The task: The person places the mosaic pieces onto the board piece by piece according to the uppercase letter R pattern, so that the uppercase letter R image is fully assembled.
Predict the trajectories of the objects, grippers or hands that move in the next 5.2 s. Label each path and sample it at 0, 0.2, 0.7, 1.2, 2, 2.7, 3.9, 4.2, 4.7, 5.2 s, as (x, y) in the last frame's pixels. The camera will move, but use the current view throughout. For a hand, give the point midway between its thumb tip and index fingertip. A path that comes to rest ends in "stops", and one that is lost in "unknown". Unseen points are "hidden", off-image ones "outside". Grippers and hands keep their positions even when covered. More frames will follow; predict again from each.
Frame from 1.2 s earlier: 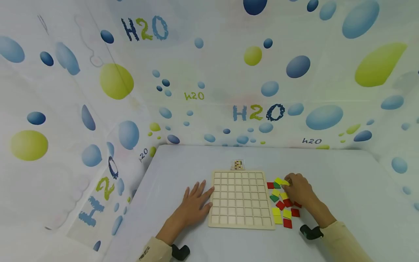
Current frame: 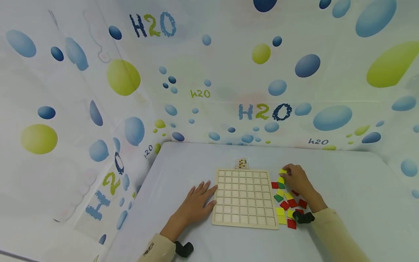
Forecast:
yellow square tile: (283, 172) (275, 170) (249, 173) (237, 179) stops
red square tile: (275, 185) (275, 185) (275, 185) (275, 185) (275, 185) hidden (275, 180) (274, 179) (275, 178) (261, 173)
right hand: (277, 172) (268, 170) (242, 174) (232, 180) (230, 183) (264, 177) (269, 182) (267, 181) (268, 180) (254, 175)

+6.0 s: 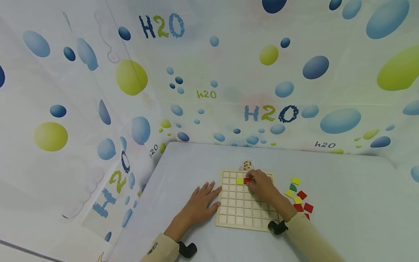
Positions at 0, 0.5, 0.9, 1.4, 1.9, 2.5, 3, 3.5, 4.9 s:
yellow square tile: (295, 181) (295, 181) (295, 181) (297, 181) (294, 179) (290, 176) (268, 178) (257, 182) (255, 183)
right hand: (242, 181) (242, 184) (266, 178) (292, 182) (287, 180) (282, 177) (260, 178) (250, 182) (289, 189)

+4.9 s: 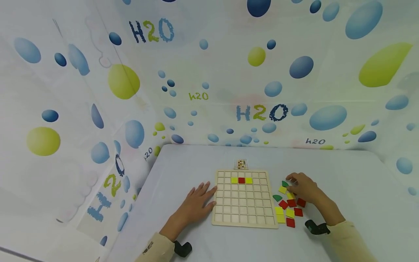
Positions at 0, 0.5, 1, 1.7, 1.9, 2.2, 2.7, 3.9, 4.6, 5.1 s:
green quarter-circle tile: (285, 184) (283, 181) (275, 177) (267, 175) (267, 175) (264, 175) (258, 178) (255, 182) stops
right hand: (282, 185) (277, 182) (269, 179) (261, 177) (260, 177) (257, 176) (251, 180) (280, 186) (277, 189) (275, 185)

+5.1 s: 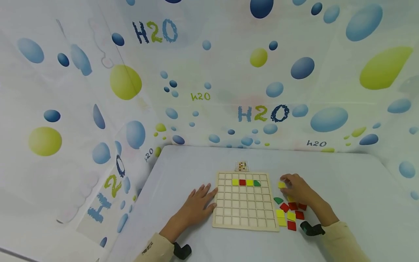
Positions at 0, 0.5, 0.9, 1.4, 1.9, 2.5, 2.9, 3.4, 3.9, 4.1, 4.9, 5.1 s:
red square tile: hidden (301, 191) (302, 190) (298, 185) (286, 177) (272, 172) (257, 176) (240, 185) (235, 188) stops
right hand: (277, 186) (294, 191) (296, 192) (291, 187) (280, 179) (265, 174) (249, 177) (233, 186) (228, 191) (229, 191) (237, 193) (245, 193)

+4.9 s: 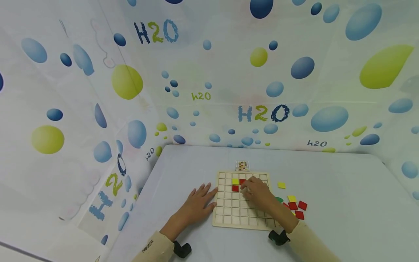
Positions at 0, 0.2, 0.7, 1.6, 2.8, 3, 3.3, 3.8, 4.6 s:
red square tile: (302, 206) (302, 206) (302, 206) (298, 193) (259, 189) stops
right hand: (237, 192) (245, 192) (286, 199) (292, 195) (253, 191) (252, 190) (253, 190) (258, 188) (276, 184)

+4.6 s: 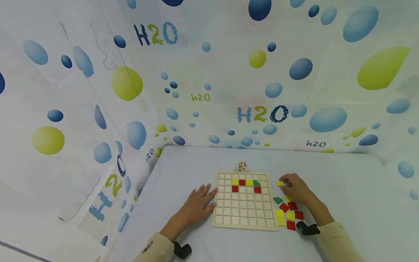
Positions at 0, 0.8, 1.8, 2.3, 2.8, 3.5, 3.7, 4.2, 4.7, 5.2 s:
yellow square tile: (280, 183) (277, 184) (239, 195) (234, 198) stops
red square tile: (292, 206) (292, 206) (292, 206) (292, 206) (292, 206) (292, 206) (292, 206) (298, 198) (300, 192) (287, 184)
right hand: (276, 185) (271, 185) (233, 196) (227, 201) (238, 203) (288, 202) (287, 204) (291, 199) (293, 193) (281, 187)

